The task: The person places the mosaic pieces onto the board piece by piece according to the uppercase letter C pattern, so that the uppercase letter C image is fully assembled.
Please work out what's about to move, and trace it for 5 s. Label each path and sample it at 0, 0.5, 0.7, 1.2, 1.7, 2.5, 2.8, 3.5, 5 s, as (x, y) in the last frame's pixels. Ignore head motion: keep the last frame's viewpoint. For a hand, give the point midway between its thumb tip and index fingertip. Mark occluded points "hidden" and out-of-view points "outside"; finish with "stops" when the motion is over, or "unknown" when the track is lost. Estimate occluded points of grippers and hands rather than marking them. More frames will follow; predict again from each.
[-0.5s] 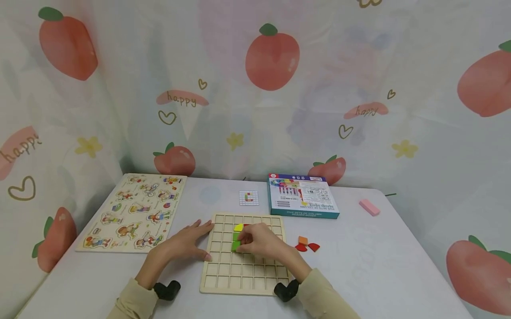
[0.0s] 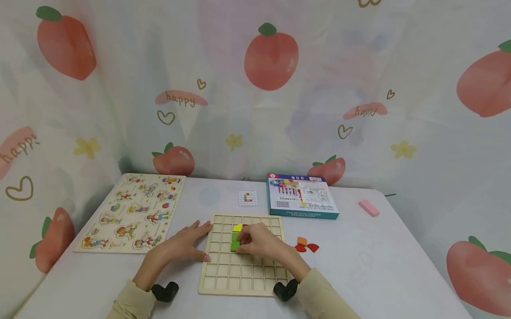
right hand: (245, 246) (246, 247) (246, 248) (257, 241) (284, 230) (307, 228) (317, 231) (319, 244) (317, 234)

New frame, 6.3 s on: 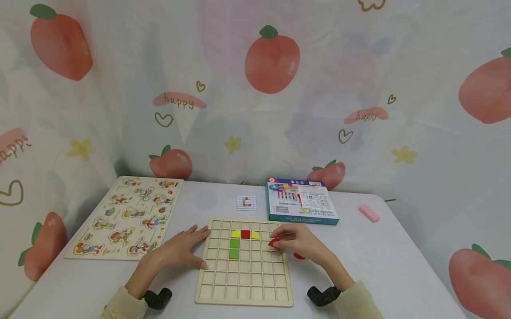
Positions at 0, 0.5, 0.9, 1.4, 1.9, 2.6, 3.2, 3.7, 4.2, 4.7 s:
red quarter-circle mosaic piece: (274, 243) (263, 247) (253, 248) (242, 257) (233, 264) stops
right hand: (281, 240) (270, 242) (260, 245) (249, 254) (242, 261) (239, 263) (241, 263) (252, 257) (269, 250) (281, 244)

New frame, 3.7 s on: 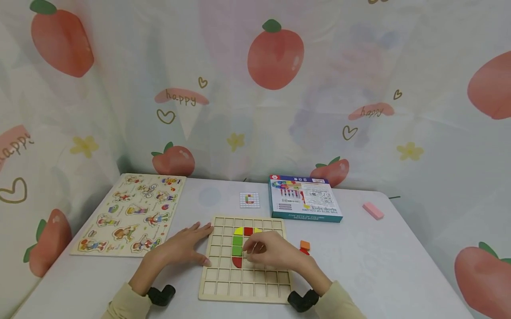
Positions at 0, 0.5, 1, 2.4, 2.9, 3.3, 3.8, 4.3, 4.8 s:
orange square mosaic piece: (305, 245) (305, 245) (305, 245) (305, 245) (305, 244) (304, 244) (292, 241) (280, 244) (270, 246)
right hand: (255, 255) (272, 247) (284, 242) (312, 238) (309, 242) (309, 239) (299, 236) (289, 242) (279, 245)

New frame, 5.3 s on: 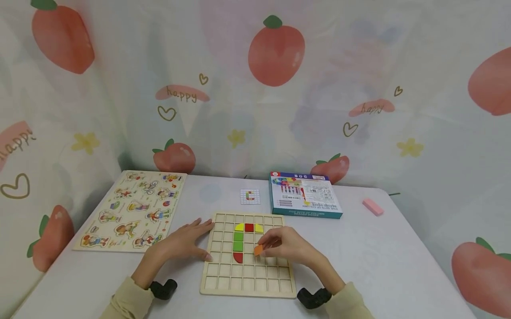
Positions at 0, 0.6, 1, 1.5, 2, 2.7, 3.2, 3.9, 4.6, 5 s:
orange square mosaic piece: (259, 250) (249, 256) stops
right hand: (268, 249) (258, 255) (257, 256) (258, 258) (259, 258) (270, 249) (285, 246) (305, 244) (313, 246) (311, 247)

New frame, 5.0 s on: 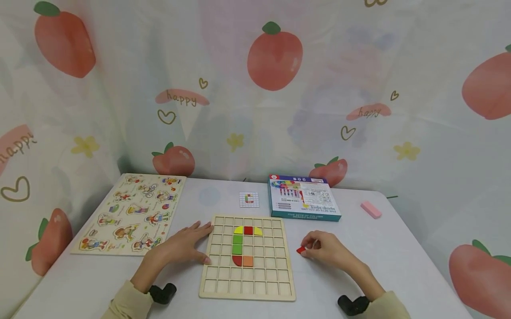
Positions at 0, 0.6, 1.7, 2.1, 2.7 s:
red quarter-circle mosaic piece: (301, 250) (301, 250) (277, 250) (268, 254) (258, 260)
right hand: (310, 249) (310, 250) (283, 244) (276, 248) (266, 256)

